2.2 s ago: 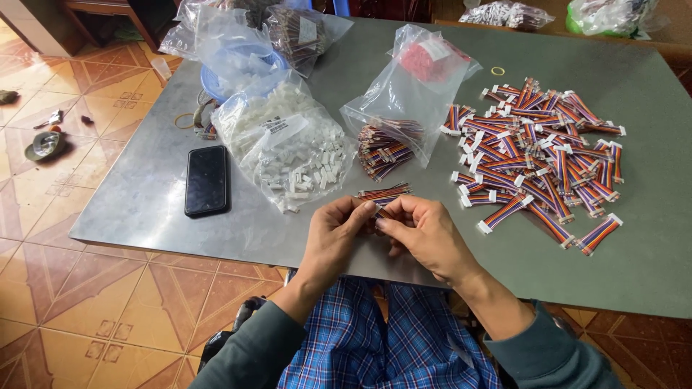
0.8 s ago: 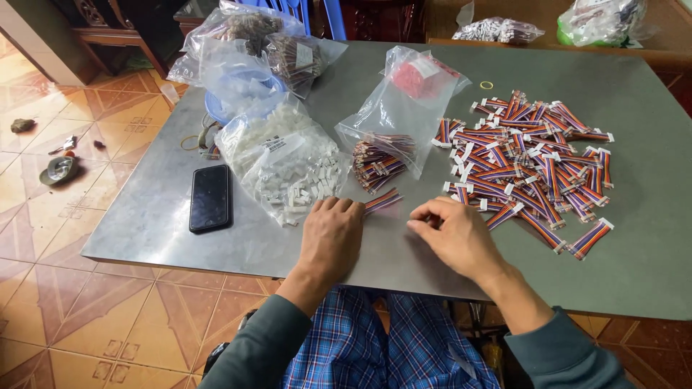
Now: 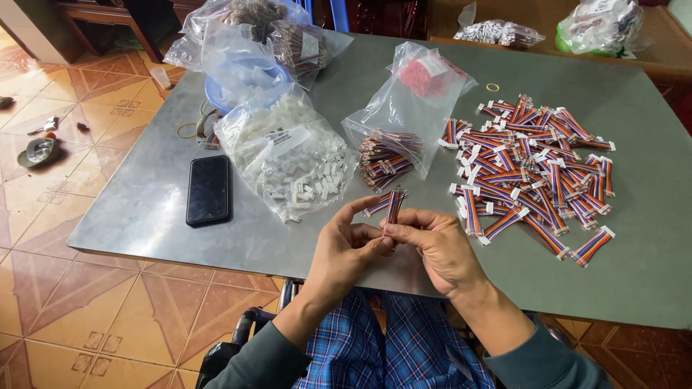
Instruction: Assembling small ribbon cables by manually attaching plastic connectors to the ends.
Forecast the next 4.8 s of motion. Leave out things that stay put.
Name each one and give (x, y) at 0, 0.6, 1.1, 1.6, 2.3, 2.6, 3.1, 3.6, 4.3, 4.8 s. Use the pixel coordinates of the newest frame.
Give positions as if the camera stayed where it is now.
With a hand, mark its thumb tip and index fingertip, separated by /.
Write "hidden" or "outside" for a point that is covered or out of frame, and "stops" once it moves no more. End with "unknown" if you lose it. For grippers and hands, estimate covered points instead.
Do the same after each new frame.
striped ribbon cable: (394, 210) (396, 225) (396, 242) (395, 259) (384, 225) (408, 207) (399, 216) (407, 221) stops
white plastic connector: hidden hidden hidden hidden hidden (340, 241) (358, 228) (377, 216) (381, 220) (384, 221)
left hand: (394, 242)/(379, 199) (398, 252)/(384, 199) (394, 249)/(395, 218) (395, 230)/(390, 232) (381, 214)/(381, 228) (339, 226)/(336, 215) (362, 225)/(359, 210) (372, 214)/(378, 207) (377, 217)/(381, 209) (380, 220)/(384, 210)
right hand: (382, 226)/(382, 224) (389, 225)/(391, 227) (387, 232)/(393, 236) (377, 247)/(385, 253) (370, 222)/(368, 235) (405, 209)/(405, 215) (391, 216)/(394, 224) (390, 223)/(392, 230) (392, 227)/(393, 233) (397, 229)/(397, 238)

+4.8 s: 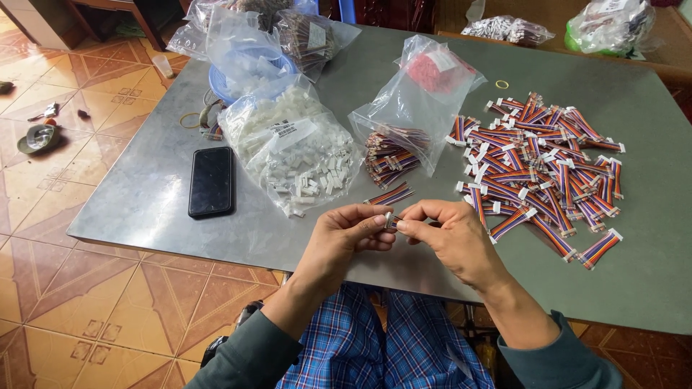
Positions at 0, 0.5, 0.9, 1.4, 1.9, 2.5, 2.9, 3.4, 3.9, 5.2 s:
striped ribbon cable: (411, 223) (406, 226) (404, 228) (401, 225) (397, 225) (398, 225) (395, 224) (395, 229) (404, 244) (405, 250)
left hand: (386, 218)/(389, 209) (386, 222)/(389, 212) (391, 229)/(392, 213) (384, 229)/(388, 215) (381, 227)/(386, 212) (381, 224)/(387, 213) (379, 211)/(382, 220) (382, 213)/(384, 223) (379, 211)/(383, 229) (385, 213)/(391, 229)
right hand: (403, 228)/(402, 237) (401, 228)/(407, 243) (406, 230)/(410, 236) (398, 227)/(399, 234) (393, 226)/(398, 237) (395, 226)/(395, 233) (385, 230)/(387, 225) (389, 221)/(386, 228) (390, 216)/(386, 227) (384, 230)/(381, 237)

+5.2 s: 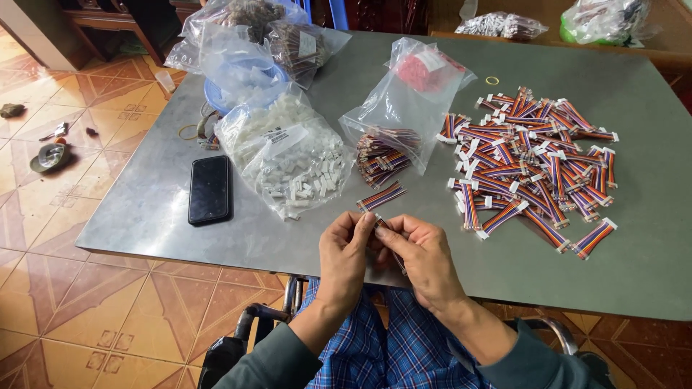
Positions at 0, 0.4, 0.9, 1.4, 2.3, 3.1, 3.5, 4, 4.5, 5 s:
striped ribbon cable: (394, 246) (462, 216) (456, 211) (456, 211) (456, 211) (456, 211) (456, 211) (456, 211) (456, 211) hidden
striped ribbon cable: (381, 197) (387, 195) (385, 201) (389, 210) (389, 256) (378, 225) (409, 242) (413, 232) (419, 230) (405, 213)
white plastic connector: (377, 218) (447, 199) (451, 194) (451, 194) (451, 194) (451, 194) (451, 194) (451, 194) (451, 194) hidden
white plastic connector: hidden hidden hidden hidden hidden hidden hidden hidden (370, 221) (376, 207)
left hand: (374, 212)/(381, 227) (369, 221)/(379, 204) (376, 231)/(372, 200) (382, 243)/(371, 193) (380, 223)/(380, 227) (372, 216)/(371, 224) (328, 191)/(321, 179) (351, 213)/(351, 197) (373, 225)/(374, 221) (371, 207)/(376, 196)
right hand: (375, 228)/(372, 235) (457, 202)/(465, 191) (384, 218)/(382, 217) (374, 228)/(376, 223) (368, 238)/(377, 243) (372, 228)/(370, 232) (391, 227)/(393, 233) (392, 219)/(394, 224) stops

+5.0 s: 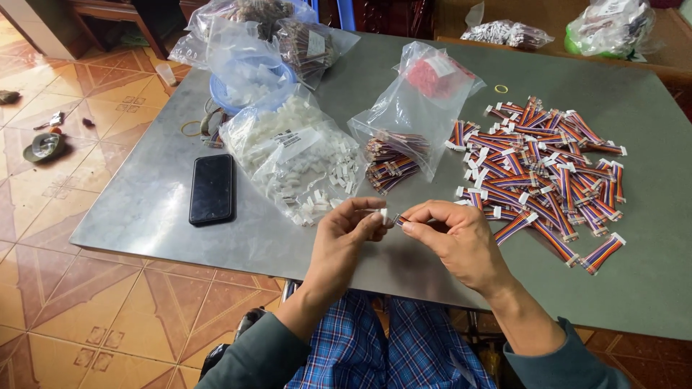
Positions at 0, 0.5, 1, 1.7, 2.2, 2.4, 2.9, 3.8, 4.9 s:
striped ribbon cable: (415, 223) (409, 227) (408, 227) (406, 230) (405, 230) (401, 232) (401, 229) stops
white plastic connector: (384, 215) (389, 220) (391, 221) (393, 225) (392, 228) (390, 230) (390, 225) stops
left hand: (379, 215)/(384, 204) (384, 216)/(390, 210) (388, 217)/(393, 210) (389, 221)/(393, 214) (386, 231)/(391, 217) stops

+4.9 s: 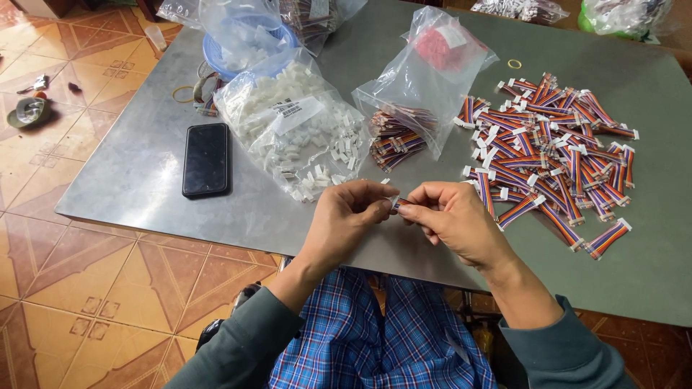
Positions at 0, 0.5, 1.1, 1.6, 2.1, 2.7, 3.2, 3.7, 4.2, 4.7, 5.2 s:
striped ribbon cable: (404, 205) (403, 205) (405, 201) (399, 206) (414, 222) (405, 206) (404, 206) (404, 204) (400, 204) (419, 233) (465, 225)
white plastic connector: (395, 202) (393, 201) (394, 195) (393, 200) (390, 200) (393, 199) (392, 197) (394, 195) (390, 193) (401, 200) (446, 197)
left hand: (388, 205)/(395, 192) (389, 204)/(395, 190) (392, 190)/(395, 193) (395, 194)/(397, 205) (387, 191)/(389, 211) (389, 191)/(389, 211) (385, 188)/(388, 207) (389, 188)/(391, 206) (384, 186)/(387, 204) (397, 197)/(398, 208) (402, 149)/(401, 139)
right hand: (400, 209)/(403, 214) (401, 201)/(403, 206) (400, 206)/(401, 210) (397, 204)/(394, 210) (399, 199)/(396, 211) (390, 211)/(394, 213) (390, 210)/(392, 213) (388, 206)/(391, 211) (391, 206)/(391, 218) (399, 211)/(397, 221) (446, 206)/(449, 214)

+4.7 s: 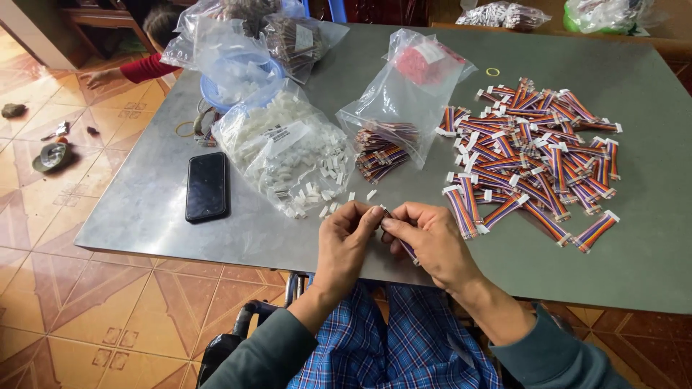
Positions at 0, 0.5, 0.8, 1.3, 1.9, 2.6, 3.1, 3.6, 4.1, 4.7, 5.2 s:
striped ribbon cable: (402, 239) (450, 229) (447, 227) (442, 225) (450, 211) stops
striped ribbon cable: hidden hidden hidden (377, 152) (376, 205) (385, 224) (384, 257) (392, 256) (393, 220) (402, 210) (385, 213)
white plastic connector: (383, 210) (428, 204) (426, 203) (420, 202) (427, 197) stops
white plastic connector: (371, 194) (371, 194) (371, 194) (371, 194) (371, 194) (371, 194) (371, 194) (371, 194) (371, 194) (369, 204) (368, 213)
left hand: (379, 207)/(382, 217) (387, 162)/(385, 153) (374, 167)/(380, 155) (365, 162)/(365, 160) (383, 232)/(368, 203) (388, 250)/(376, 204) (384, 226)/(381, 226) (384, 221)/(384, 229) (396, 208)/(393, 216) (373, 207)/(374, 204) (367, 212)/(366, 207)
right hand: (383, 220)/(382, 229) (430, 212)/(434, 219) (428, 213)/(432, 220) (419, 217)/(424, 220) (381, 224)/(382, 217) (369, 224)/(373, 220) (364, 239)/(374, 244) (376, 245)/(380, 252) (383, 217)/(381, 229) (398, 211)/(399, 217) (384, 215)/(386, 222)

